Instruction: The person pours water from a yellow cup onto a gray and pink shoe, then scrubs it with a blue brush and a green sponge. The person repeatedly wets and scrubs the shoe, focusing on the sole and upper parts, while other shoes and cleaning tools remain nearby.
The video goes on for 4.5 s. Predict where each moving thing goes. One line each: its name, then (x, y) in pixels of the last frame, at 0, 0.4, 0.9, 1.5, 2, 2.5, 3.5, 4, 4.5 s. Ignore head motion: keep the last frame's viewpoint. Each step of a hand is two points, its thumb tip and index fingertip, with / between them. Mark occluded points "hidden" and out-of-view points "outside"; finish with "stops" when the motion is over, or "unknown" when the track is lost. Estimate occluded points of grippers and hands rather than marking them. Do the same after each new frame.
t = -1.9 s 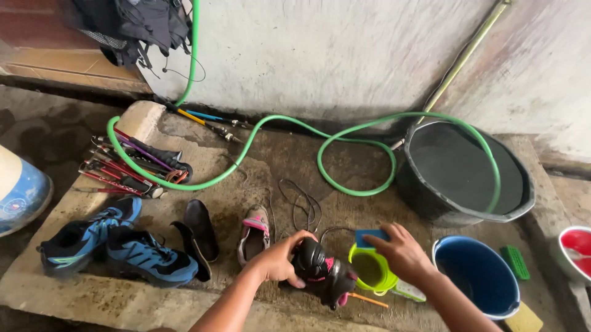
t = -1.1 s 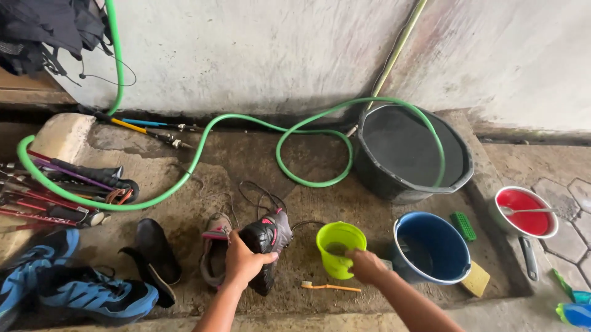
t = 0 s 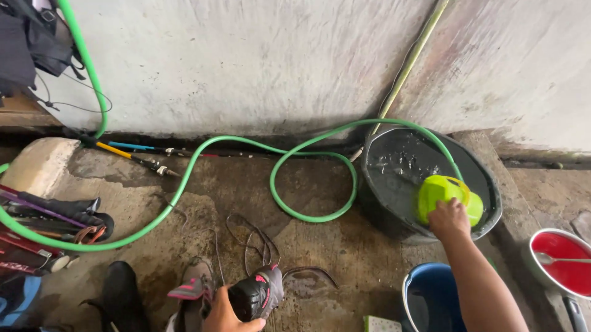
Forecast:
gray and pink shoe: (258, 293) (267, 295) (281, 298) (269, 324) (285, 304) (288, 297) (259, 294) (274, 295) outside
yellow-green plastic cup: (449, 200) (410, 193) (392, 224) (326, 295) (328, 318) (352, 263) (408, 198) (404, 182) (251, 292)
left hand: (263, 319)/(233, 290) (248, 308)/(239, 284) (292, 308)/(264, 282) (291, 307)/(275, 269) (304, 306)/(294, 285) (298, 300)/(289, 267) (250, 326)/(239, 298) outside/(245, 309) (208, 316)/(207, 298)
right hand: (435, 223)/(438, 218) (406, 207)/(415, 210) (409, 248)/(411, 239) (354, 328)/(350, 309) outside/(342, 317) (378, 293)/(376, 277) (419, 214)/(414, 213) (421, 206)/(420, 210) (287, 300)/(286, 295)

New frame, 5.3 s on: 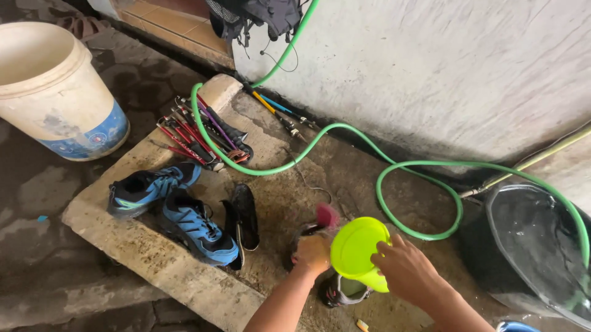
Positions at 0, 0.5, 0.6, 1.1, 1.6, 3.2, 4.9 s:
gray and pink shoe: (346, 290) (348, 279) (356, 278) (369, 292) (361, 298) (360, 289) (363, 298)
yellow-green plastic cup: (362, 251) (406, 284) (406, 298) (467, 277) (436, 300) (428, 290) (428, 290)
left hand: (329, 248)/(327, 251) (380, 313)/(375, 288) (360, 292)/(359, 280) (363, 272)/(357, 273) outside/(372, 306) (349, 318)/(331, 276) (362, 312)/(356, 278)
right hand: (382, 276)/(374, 262) (428, 308)/(419, 299) (417, 320)/(415, 312) (463, 306)/(465, 297) (426, 308)/(437, 310) outside (529, 314)/(542, 313)

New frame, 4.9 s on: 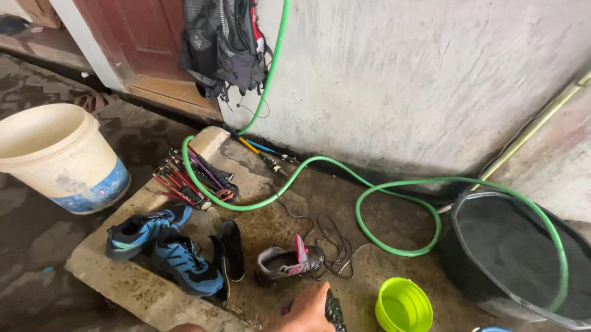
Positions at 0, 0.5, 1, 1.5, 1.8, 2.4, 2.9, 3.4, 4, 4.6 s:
gray and pink shoe: (331, 312) (350, 316) (345, 315) (338, 313) (334, 308) (356, 328) (341, 300) (350, 325) (343, 328) outside
blue scrub brush: hidden (418, 311) (366, 301) (354, 316) (350, 318) (373, 302) (352, 324) (390, 304) outside (368, 318)
left hand: (333, 327)/(328, 295) (349, 331)/(352, 286) outside/(354, 283) outside/(357, 291) outside/(360, 301) outside/(361, 288) (339, 328)/(356, 281) outside/(356, 293) outside/(362, 302) outside/(365, 315)
right hand: (509, 321)/(525, 320) (410, 313)/(420, 280) (359, 318)/(360, 287) (358, 323)/(355, 297) (353, 329)/(352, 303) (372, 307)/(375, 295) (364, 326)/(357, 306) (383, 320)/(378, 299) outside/(350, 321) outside/(357, 314)

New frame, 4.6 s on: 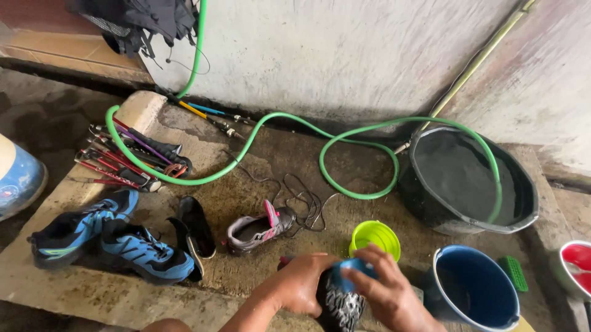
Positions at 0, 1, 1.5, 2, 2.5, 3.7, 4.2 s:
gray and pink shoe: (338, 300) (335, 274) (331, 269) (328, 277) (337, 295) (327, 270) (335, 260)
blue scrub brush: (353, 273) (355, 265) (351, 273) (338, 290) (363, 260) (359, 268) (399, 259)
left hand: (323, 308)/(348, 269) (329, 294)/(333, 241) (335, 292)/(340, 245) (324, 298)/(343, 258) (315, 312)/(342, 265) (316, 294)/(326, 239) (323, 286)/(320, 229)
right hand: (353, 290)/(341, 272) (355, 278)/(348, 261) (346, 296)/(341, 278) (339, 306)/(327, 300) (368, 273)/(353, 257) (365, 279)/(354, 271) (397, 252)/(399, 237)

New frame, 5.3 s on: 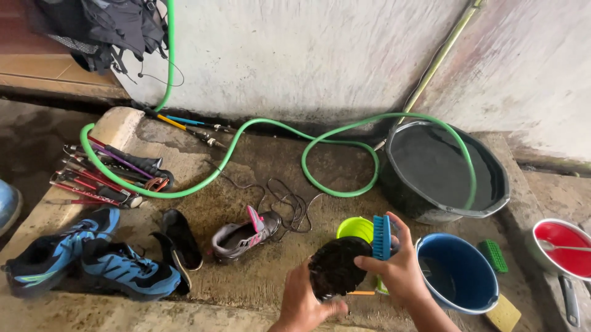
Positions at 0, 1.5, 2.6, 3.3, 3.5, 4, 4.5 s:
gray and pink shoe: (338, 267) (330, 268) (332, 250) (321, 254) (325, 252) (329, 261) (328, 256)
blue scrub brush: (381, 238) (403, 238) (378, 223) (355, 238) (323, 270) (349, 240) (365, 232)
left hand: (347, 306)/(318, 259) (315, 297)/(302, 273) (315, 272)/(307, 241) (307, 281)/(298, 244) (309, 280)/(307, 249) (308, 285)/(305, 250) (314, 285)/(305, 244)
right hand: (357, 263)/(385, 216) (407, 246)/(404, 233) (391, 243)/(372, 213) (365, 249)/(347, 236) (341, 269)/(318, 266) (363, 249)/(343, 239) (379, 246)/(358, 228)

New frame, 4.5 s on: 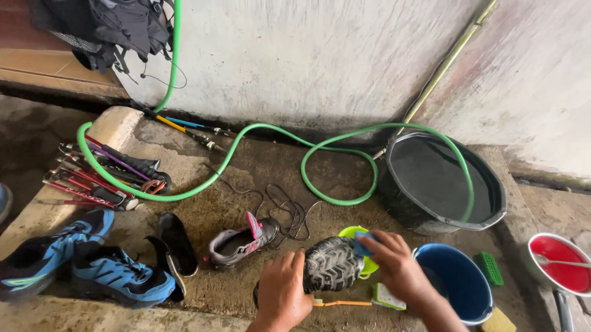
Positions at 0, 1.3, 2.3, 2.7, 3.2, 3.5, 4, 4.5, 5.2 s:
gray and pink shoe: (326, 266) (324, 264) (320, 257) (318, 265) (320, 268) (314, 276) (319, 285) (323, 297) (323, 303)
blue scrub brush: (364, 243) (361, 251) (325, 275) (340, 270) (323, 288) (349, 260) (334, 276) (345, 264) (328, 284)
left hand: (310, 296)/(303, 253) (307, 291)/(297, 258) (313, 289)/(297, 260) (307, 294)/(295, 264) (317, 308)/(295, 281) (317, 309)/(302, 273) (321, 300)/(317, 260) (320, 300)/(325, 272) (323, 300)/(333, 278)
right hand: (377, 258)/(358, 239) (373, 262)/(351, 253) (341, 282)/(320, 281) (345, 277)/(331, 272) (328, 293)/(316, 284) (359, 273)/(337, 265) (340, 291)/(330, 276) (358, 269)/(340, 263) (346, 284)/(327, 277)

